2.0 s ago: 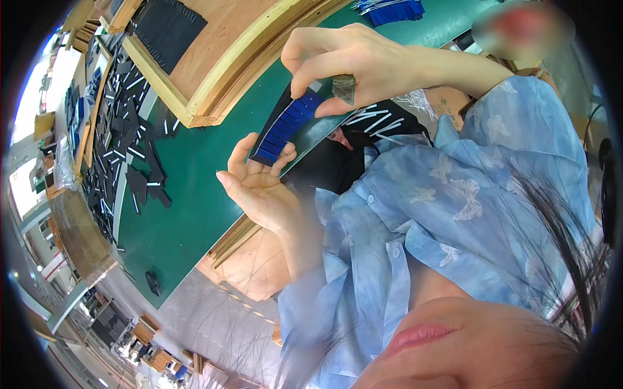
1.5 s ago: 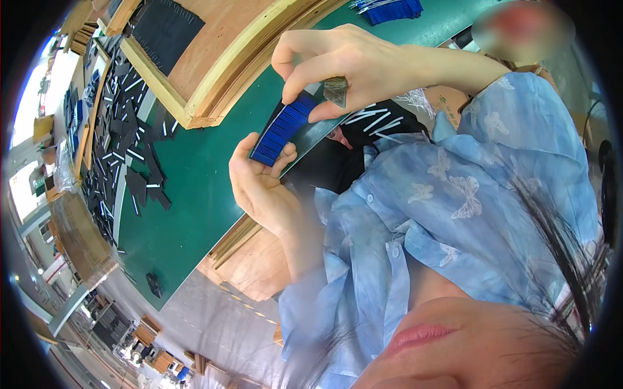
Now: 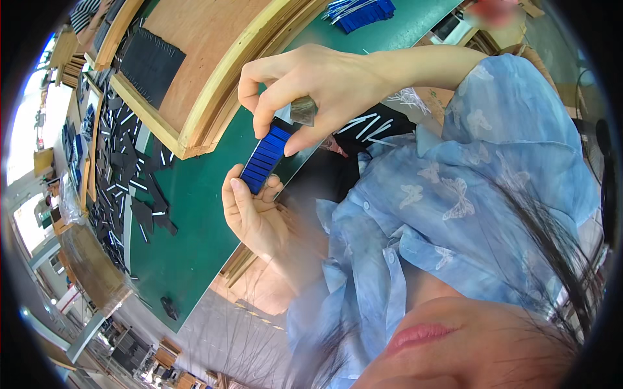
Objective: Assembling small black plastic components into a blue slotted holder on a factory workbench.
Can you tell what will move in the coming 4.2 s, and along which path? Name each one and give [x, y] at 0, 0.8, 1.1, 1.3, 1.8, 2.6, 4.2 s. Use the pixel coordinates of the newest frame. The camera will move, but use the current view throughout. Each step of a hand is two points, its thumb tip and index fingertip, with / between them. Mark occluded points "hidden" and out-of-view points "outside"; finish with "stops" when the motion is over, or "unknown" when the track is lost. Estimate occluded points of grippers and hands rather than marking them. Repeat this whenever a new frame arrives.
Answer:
blue slotted strip: [264, 159] [264, 162] [264, 162] [264, 162] [265, 164] [263, 168] [274, 183]
black backing card: [263, 152] [264, 153] [264, 153] [265, 153] [265, 155] [263, 159] [271, 183]
small metal scraper blade: hidden [306, 111] [307, 111] [307, 114] [308, 118] [305, 120] [259, 132]
left hand: [231, 183]/[240, 164] [232, 183]/[239, 164] [233, 182]/[240, 164] [233, 182]/[241, 165] [232, 185]/[240, 166] [228, 191]/[238, 170] [244, 189]/[248, 171]

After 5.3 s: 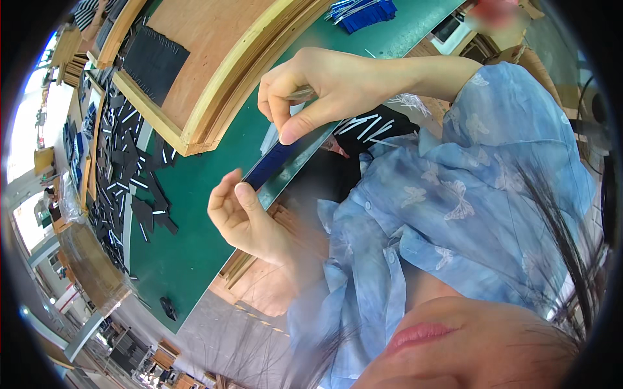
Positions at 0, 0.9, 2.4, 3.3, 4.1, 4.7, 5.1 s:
small metal scraper blade: [302, 94] [298, 93] [302, 101] [303, 102] [305, 103] [305, 106] [299, 113]
left hand: [234, 182]/[234, 181] [237, 194]/[243, 184] stops
right hand: [288, 142]/[291, 129] [285, 141]/[288, 130] [282, 152]/[286, 146] [279, 150]/[279, 149] [278, 148]/[282, 148] [282, 152]/[283, 151] [283, 149]/[285, 148]

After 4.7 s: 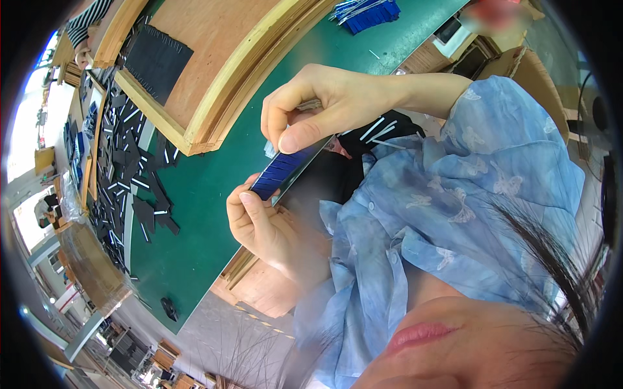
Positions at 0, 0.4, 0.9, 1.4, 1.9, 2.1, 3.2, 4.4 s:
black backing card: [274, 166] [275, 166] [274, 158] [235, 178] [171, 84] [168, 83] hidden hidden
small metal scraper blade: [311, 105] [305, 112] [297, 121] [288, 132] [177, 58] [177, 57] outside hidden
right hand: [287, 152]/[289, 151] [289, 149]/[291, 147] [282, 134]/[281, 134] [277, 180]/[236, 163] [189, 72]/[179, 63] [184, 73]/[173, 67] [200, 4]/[192, 5] unknown

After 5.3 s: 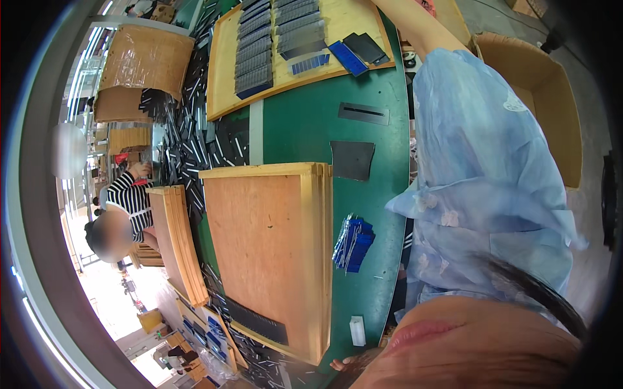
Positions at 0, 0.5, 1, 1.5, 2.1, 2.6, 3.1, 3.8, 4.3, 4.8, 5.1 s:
small metal scraper blade: hidden hidden hidden hidden [346, 329] [361, 321] [363, 338] [367, 336] [370, 321] [381, 321] [385, 301]
stack of blue slotted strips: hidden hidden hidden [347, 339] [360, 332] [356, 335] [356, 341] [358, 338] [358, 331] [361, 322] [358, 326]
left hand: [334, 339]/[320, 337] [342, 348]/[330, 349] [352, 350]/[340, 351] [367, 329]/[334, 338] [367, 330]/[331, 341] [367, 335]/[333, 343] [364, 347]/[358, 346] [362, 342]/[351, 338] [371, 326]/[344, 333] [369, 317]/[351, 319] [367, 318]/[350, 319]
right hand: outside outside [292, 29]/[284, 15] [354, 333]/[347, 326] [359, 333]/[352, 327] [371, 320]/[352, 319] [366, 335]/[353, 333] [364, 333]/[356, 330] [368, 327]/[354, 325] [380, 329]/[358, 319] [382, 310]/[367, 290]

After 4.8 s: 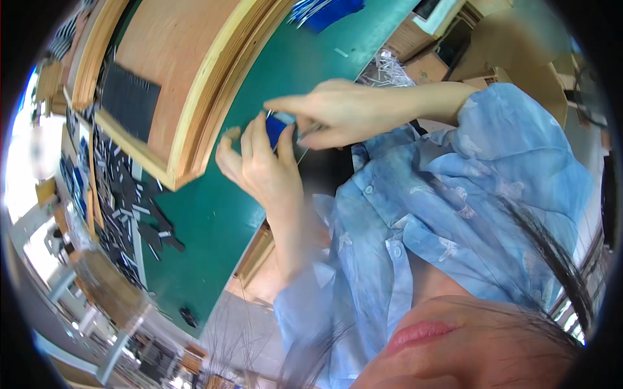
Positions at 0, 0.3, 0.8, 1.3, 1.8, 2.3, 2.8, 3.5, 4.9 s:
small metal scraper blade: [313, 130] [350, 73] hidden hidden hidden hidden hidden hidden hidden
stack of blue slotted strips: [276, 129] [267, 136] [265, 153] stops
bunch of black cards: hidden hidden hidden hidden hidden [110, 176] hidden hidden [179, 206]
left hand: [290, 130]/[264, 114] [287, 129]/[261, 116] [219, 186]/[183, 189] [177, 250]/[170, 256] [127, 233]/[128, 238] [113, 180]/[108, 187] [120, 160]/[117, 161] [170, 205]/[160, 206] [247, 173]/[243, 157]
right hand: [307, 141]/[277, 115] [343, 78]/[330, 47] outside outside outside [404, 6]/outside [411, 31]/[432, 18] [409, 49]/[416, 39] [324, 144]/[286, 120]

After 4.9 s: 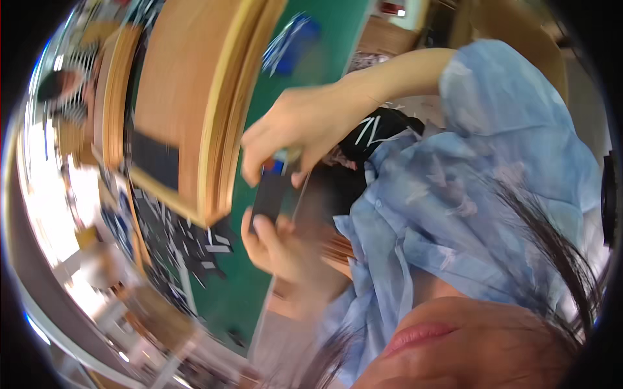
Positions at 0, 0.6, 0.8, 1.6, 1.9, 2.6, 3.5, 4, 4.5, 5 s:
small metal scraper blade: hidden [256, 193] [270, 212] [278, 161] [287, 167] [272, 183] [273, 175] [272, 175] [260, 181] [248, 186]
blue slotted strip: hidden hidden hidden [267, 198] [267, 201] [261, 225] [266, 222] [266, 221] [264, 221] [248, 222]
black backing card: [270, 196] [282, 231] [294, 226] [257, 246] [257, 246] [258, 215] [262, 219] [262, 218] [259, 219] [243, 221]
left hand: [253, 219]/[250, 206] [266, 253]/[268, 216] [266, 236]/[262, 214] [252, 277]/[248, 261] [251, 285]/[250, 259] [244, 277]/[253, 231] [252, 246]/[254, 228] [253, 244]/[254, 226] [254, 247]/[253, 231] [231, 245]/[238, 229]
right hand: [301, 187]/[263, 178] [274, 237]/[260, 222] [297, 226]/[270, 214] [280, 176]/[265, 174] [280, 174]/[260, 178] [276, 203]/[248, 206] [279, 203]/[259, 202] [278, 204]/[257, 203] [260, 211]/[244, 185] [252, 222]/[233, 221]

